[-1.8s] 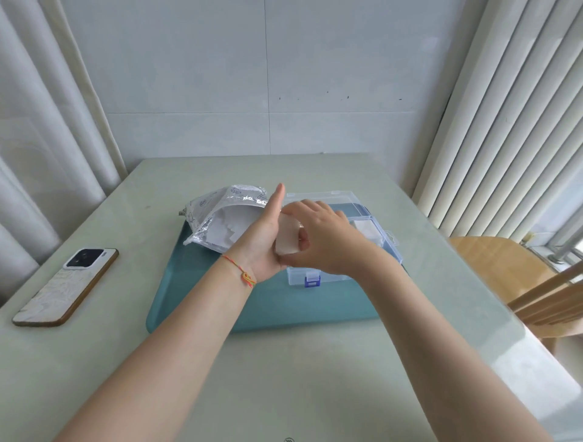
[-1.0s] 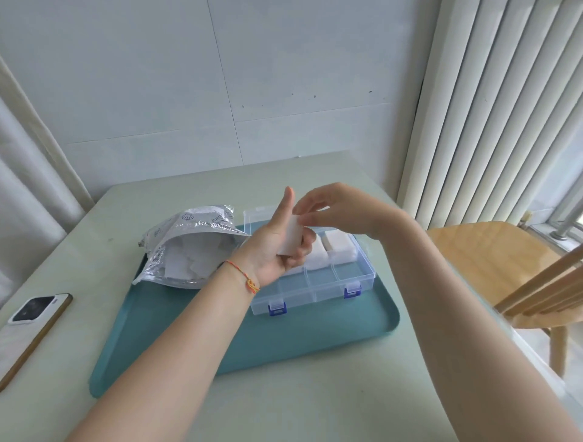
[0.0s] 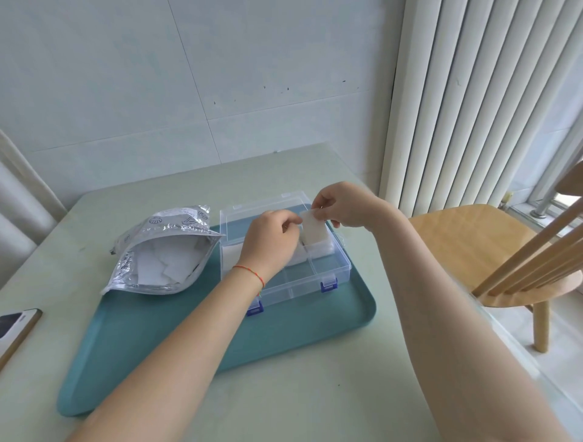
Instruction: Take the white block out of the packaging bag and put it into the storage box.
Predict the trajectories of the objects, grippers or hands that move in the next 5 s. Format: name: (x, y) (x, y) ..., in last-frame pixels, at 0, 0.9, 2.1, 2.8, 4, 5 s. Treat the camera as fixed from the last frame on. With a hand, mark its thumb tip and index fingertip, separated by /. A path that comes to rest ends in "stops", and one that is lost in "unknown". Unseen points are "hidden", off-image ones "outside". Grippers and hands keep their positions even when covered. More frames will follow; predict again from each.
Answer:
silver foil packaging bag: (164, 252) (164, 252) (154, 238) (149, 243) (132, 249) (132, 249)
stack of white square pads: (313, 227) (326, 246) (315, 236) stops
stack of white square pads: hidden hidden hidden (161, 245) (162, 266) (184, 258)
left hand: (289, 225)/(303, 221) (314, 235)/(317, 237) (121, 270)/(139, 245) (125, 265)/(139, 244) (133, 278)/(134, 283) (156, 266)/(159, 279)
right hand: (317, 212)/(315, 215) (326, 229)/(327, 228) (165, 273)/(183, 234) (183, 255)/(191, 262) (188, 260)/(181, 259) (208, 245)/(203, 247)

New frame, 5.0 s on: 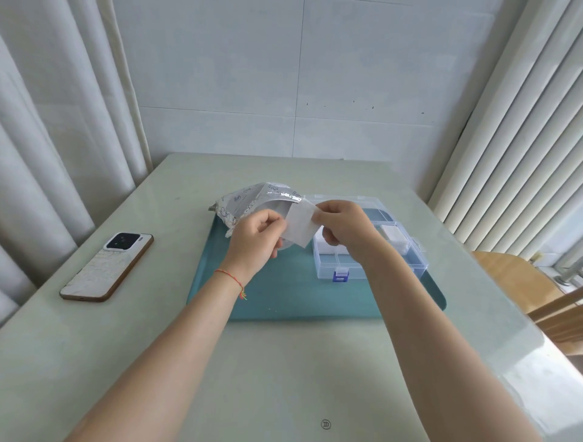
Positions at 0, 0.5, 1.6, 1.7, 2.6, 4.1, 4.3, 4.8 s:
stack of white square pads: (300, 222) (327, 209) (311, 221) (311, 221) (305, 224) (347, 235) (335, 247) (329, 260)
left hand: (281, 222)/(283, 233) (312, 207)/(311, 214) (320, 207)/(329, 200) (321, 207)/(330, 199) (325, 208)/(324, 206) (311, 233)/(313, 230) (318, 247)/(315, 240) (312, 251)/(318, 247)
right hand: (317, 217)/(311, 219) (334, 202)/(329, 205) (308, 249)/(303, 195) (309, 248)/(303, 195) (299, 241)/(299, 194) (346, 226)/(346, 225) (337, 241)/(333, 237) (325, 257)/(339, 248)

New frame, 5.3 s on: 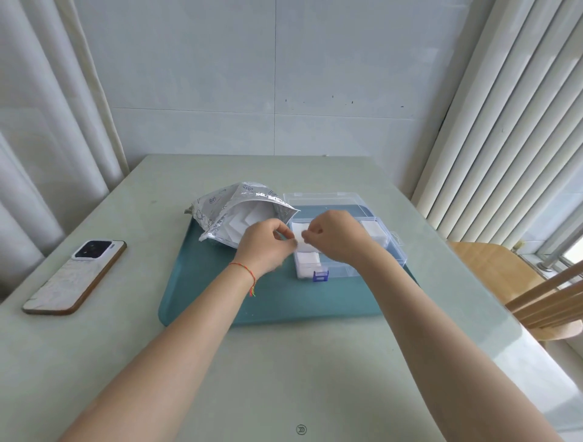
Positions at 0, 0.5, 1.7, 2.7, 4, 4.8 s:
stack of white square pads: hidden hidden (287, 218) (287, 256) (289, 244) (293, 249)
left hand: (290, 238)/(289, 238) (213, 222)/(227, 214) (276, 220)/(276, 223) (279, 248)/(278, 257) (277, 235)/(279, 237) (279, 240)/(288, 230)
right hand: (309, 231)/(319, 242) (255, 244)/(232, 232) (300, 222)/(302, 219) (293, 254)/(296, 252) (293, 243)/(294, 242) (294, 243)/(295, 240)

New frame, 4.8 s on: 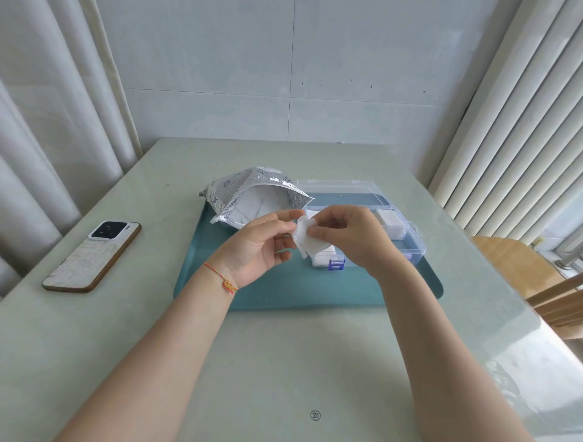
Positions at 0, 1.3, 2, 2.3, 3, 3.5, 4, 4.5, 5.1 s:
silver foil packaging bag: (256, 197) (256, 197) (256, 197) (256, 197) (256, 197) (256, 197) (256, 197) (256, 197) (246, 189)
stack of white square pads: (310, 236) (299, 226) (299, 239) (301, 240) (316, 224) (324, 242) (325, 249) (323, 253) (323, 253)
left hand: (296, 226)/(305, 217) (289, 226)/(301, 223) (294, 232)/(304, 230) (296, 238)/(308, 232) (310, 223)/(320, 217) (304, 238)/(307, 229) (310, 234)/(322, 240) (268, 209)/(272, 213) (222, 201)/(239, 188)
right hand: (311, 230)/(311, 226) (305, 218)/(316, 225) (291, 270)/(293, 211) (294, 263)/(300, 218) (317, 220)/(322, 219) (329, 237)/(340, 231) (323, 247)/(334, 243) (310, 208)/(310, 213) (259, 217)/(265, 195)

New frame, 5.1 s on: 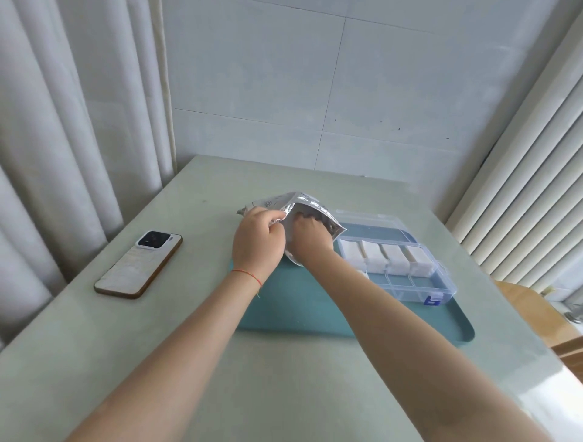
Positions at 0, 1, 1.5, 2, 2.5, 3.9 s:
stack of white square pads: hidden (311, 237) (347, 240) (349, 246) (340, 249) (310, 241)
left hand: (269, 225)/(284, 213) (282, 230)/(289, 219) (332, 236)/(326, 242) (342, 249)/(346, 247) (339, 252)/(339, 241) (296, 241)/(300, 242)
right hand: (294, 242)/(301, 221) (325, 239)/(333, 247) (357, 252)/(363, 261) (362, 264)/(361, 268) (359, 269)/(354, 271) (320, 281)/(321, 272)

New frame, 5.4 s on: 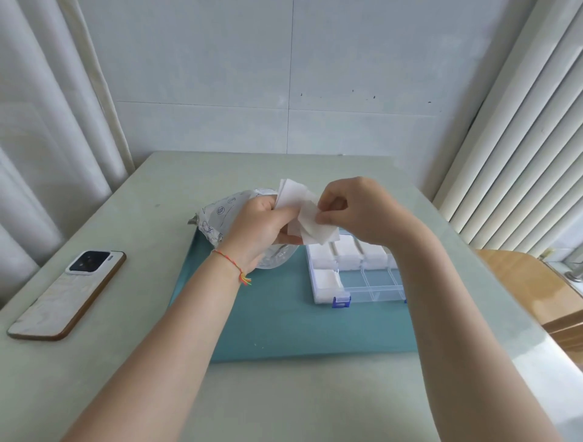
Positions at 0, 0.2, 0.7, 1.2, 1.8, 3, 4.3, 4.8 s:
stack of white square pads: (301, 210) (300, 210) (297, 199) (289, 194) (293, 198) (299, 191) (290, 232) (289, 233)
left hand: (302, 209)/(308, 211) (300, 207)/(305, 212) (300, 222)/(304, 204) (287, 212)/(292, 200) (286, 188)/(298, 194) (279, 182)/(293, 183) (315, 212)/(316, 200) (308, 185)/(313, 197)
right hand: (318, 215)/(319, 215) (315, 214)/(317, 211) (313, 203)/(313, 198) (325, 191)/(327, 187) (307, 212)/(306, 197) (305, 191)/(306, 183) (278, 253)/(267, 168) (282, 259)/(273, 167)

